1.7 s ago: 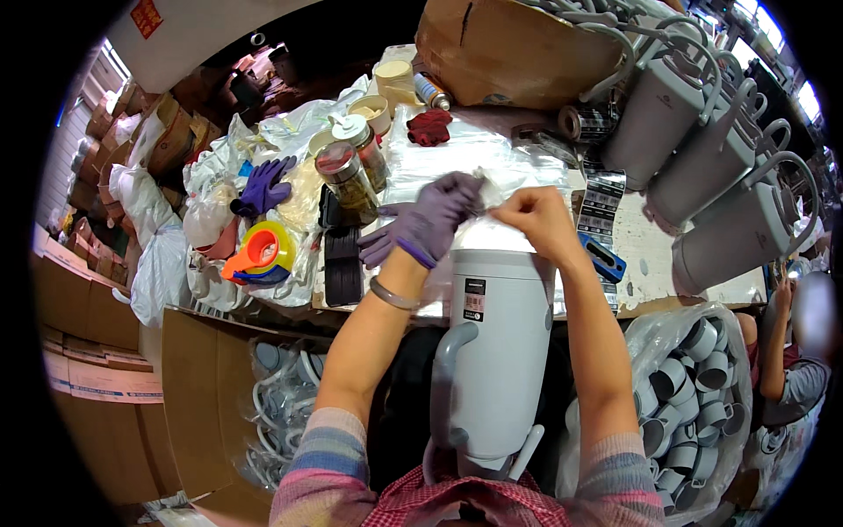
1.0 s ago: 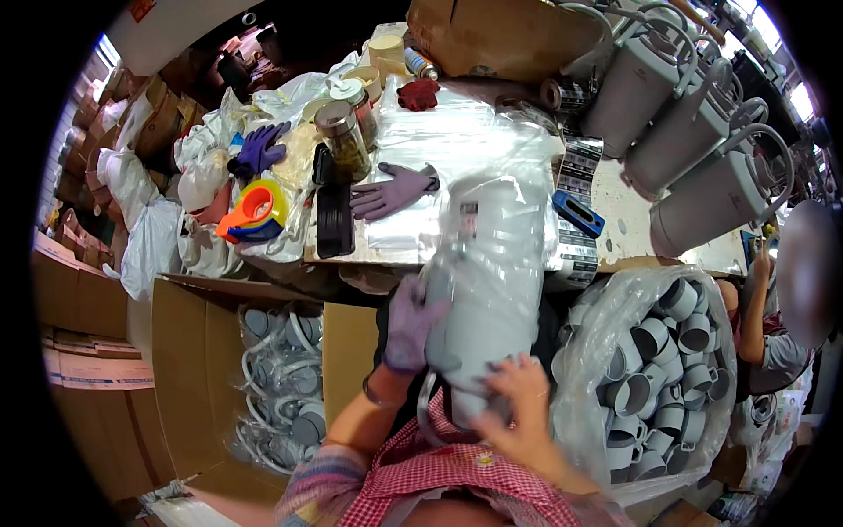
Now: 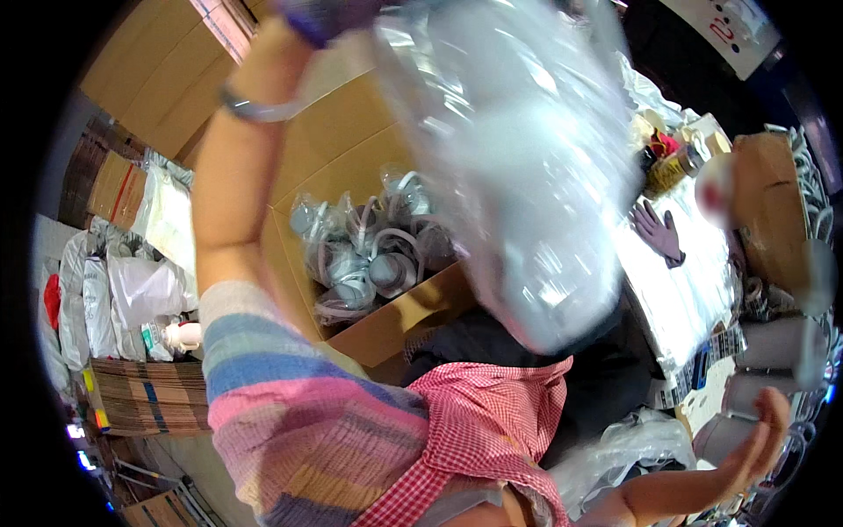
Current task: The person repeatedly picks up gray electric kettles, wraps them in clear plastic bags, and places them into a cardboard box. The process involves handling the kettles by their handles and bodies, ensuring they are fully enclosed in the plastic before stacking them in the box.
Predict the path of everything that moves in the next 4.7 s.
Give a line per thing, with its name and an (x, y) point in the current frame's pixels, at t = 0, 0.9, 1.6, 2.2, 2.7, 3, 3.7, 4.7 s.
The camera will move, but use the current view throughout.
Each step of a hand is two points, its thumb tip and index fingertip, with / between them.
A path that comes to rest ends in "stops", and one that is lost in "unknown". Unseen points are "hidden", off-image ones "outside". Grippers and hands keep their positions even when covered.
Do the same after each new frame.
gray kettle: (520, 165) (384, 262) (491, 210) hidden hidden hidden hidden hidden
clear plastic bag: (507, 178) (386, 259) (494, 210) hidden hidden hidden hidden hidden
gray kettle: (727, 441) (727, 441) (724, 443) (588, 357) (543, 326) (539, 331) (512, 358) (549, 336)
gray cup-shaped lid: hidden hidden hidden (633, 473) (608, 487) (591, 407) (562, 441) (571, 432)
left hand: (453, 26)/(452, 5) (354, 183)/(350, 173) (520, 214)/(521, 186) (625, 293)/(598, 269) (547, 252)/(536, 246) (535, 269)/(521, 256) (510, 297)/(500, 306) (552, 296)/(536, 294)
right hand: (757, 420)/(766, 399) (652, 414)/(653, 416) (753, 485)/(740, 500) (622, 485)/(641, 482) (626, 515)/(627, 490) (623, 423)/(619, 399) (604, 427)/(586, 422) (604, 418)/(595, 405)

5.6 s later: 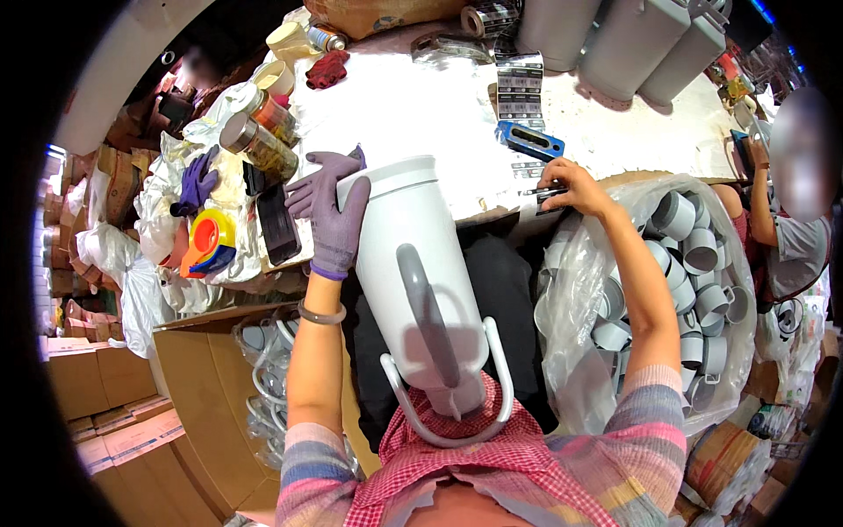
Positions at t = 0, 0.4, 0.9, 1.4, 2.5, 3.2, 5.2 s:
gray kettle: (415, 277) (422, 276) (426, 301) (423, 306) (489, 279) (441, 270) (177, 438)
gray cup-shaped lid: (456, 394) (461, 395) (456, 412) (455, 414) (439, 392) (442, 386) (137, 436)
black label sticker: (551, 195) (563, 209) (435, 242) (418, 245) (537, 262) (444, 221) hidden
clear plastic bag: hidden hidden hidden hidden (395, 155) (418, 143) (193, 418)
left hand: (357, 182)/(348, 162) (356, 185)/(360, 181) (366, 193)/(371, 191) (390, 233)/(356, 208) (421, 193)/(415, 201) (355, 184)/(366, 187) (115, 437)/(111, 429)
right hand: (545, 207)/(542, 187) (552, 221)/(557, 214) (422, 239)/(432, 181) (443, 227)/(452, 186) (573, 162)/(536, 184) (501, 142)/(502, 136) (401, 338)/(392, 323)

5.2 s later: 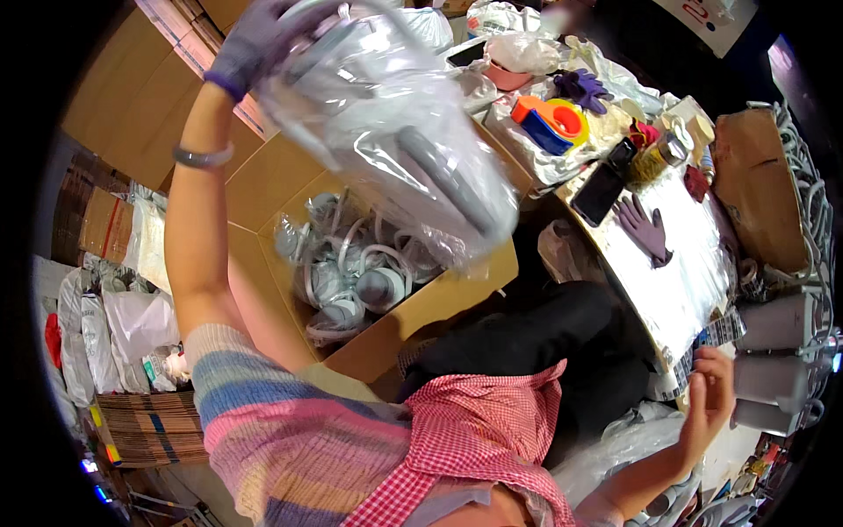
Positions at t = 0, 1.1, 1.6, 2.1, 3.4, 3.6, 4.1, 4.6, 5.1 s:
gray kettle: (395, 138) (400, 208) hidden hidden hidden hidden hidden hidden hidden
clear plastic bag: (402, 152) (400, 212) hidden hidden hidden hidden hidden hidden hidden
loose gray-purple glove: (645, 231) (618, 110) (606, 132) stops
gray kettle: (771, 379) (771, 379) (771, 379) (773, 376) (600, 328) (599, 325) (566, 320) (618, 325) (648, 348)
gray cup-shaped lid: hidden hidden hidden hidden (623, 473) (625, 462) (601, 398) (523, 402) (576, 405)
left hand: (314, 17)/(314, 12) (390, 182)/(379, 157) (411, 218)/(403, 188) (647, 338)/(663, 315) (578, 341)/(583, 301) (575, 343)/(582, 310) (550, 387)/(555, 354) (575, 395)/(574, 388) (682, 292)/(692, 276)
right hand: (699, 374)/(699, 365) (629, 133)/(631, 123) (734, 337)/(748, 343) (818, 356)/(815, 367) (627, 481)/(642, 470) (667, 471)/(666, 436) (654, 379)/(636, 379) (665, 391)/(679, 382) (665, 399)/(670, 399)

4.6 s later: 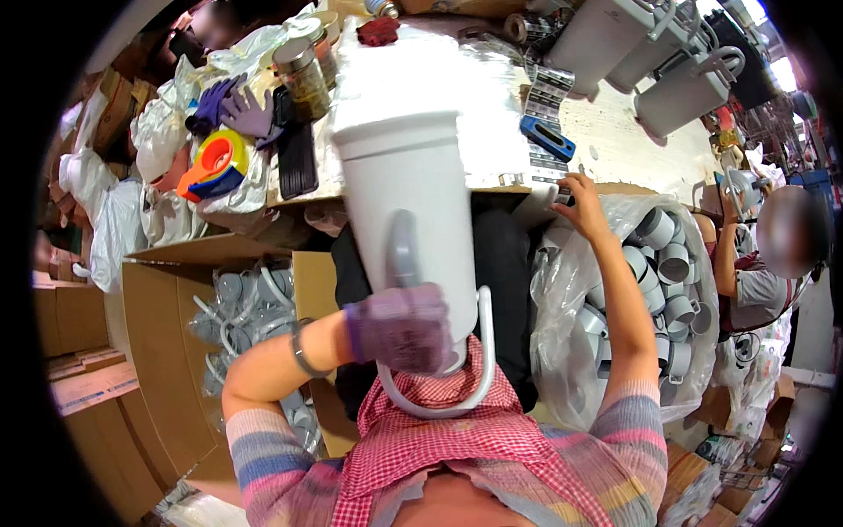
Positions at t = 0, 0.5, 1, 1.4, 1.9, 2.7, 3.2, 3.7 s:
gray kettle: (412, 237) (456, 225) (453, 238) (430, 250) (512, 255) (464, 231) (463, 223) (463, 223)
gray cup-shaped lid: (443, 358) (451, 346) (449, 354) (441, 363) (439, 352) (444, 342) (447, 332) (447, 332)
black label sticker: (561, 198) (570, 191) (470, 196) (447, 200) (577, 247) (481, 177) (472, 172) (472, 172)
clear plastic bag: hidden hidden hidden hidden (409, 115) (406, 101) (391, 97) (444, 79)
left hand: (433, 347)/(425, 344) (421, 144)/(415, 118) (420, 153)/(411, 141) (409, 171)/(394, 150) (374, 119)/(343, 113) (420, 106)/(420, 112) (442, 96)/(434, 88) (382, 102)/(384, 102)
right hand: (552, 202)/(554, 182) (562, 204)/(566, 200) (474, 189)/(478, 156) (466, 189)/(492, 157) (627, 184)/(581, 188) (511, 122)/(507, 145) (432, 94)/(435, 85) (506, 68)/(505, 53)

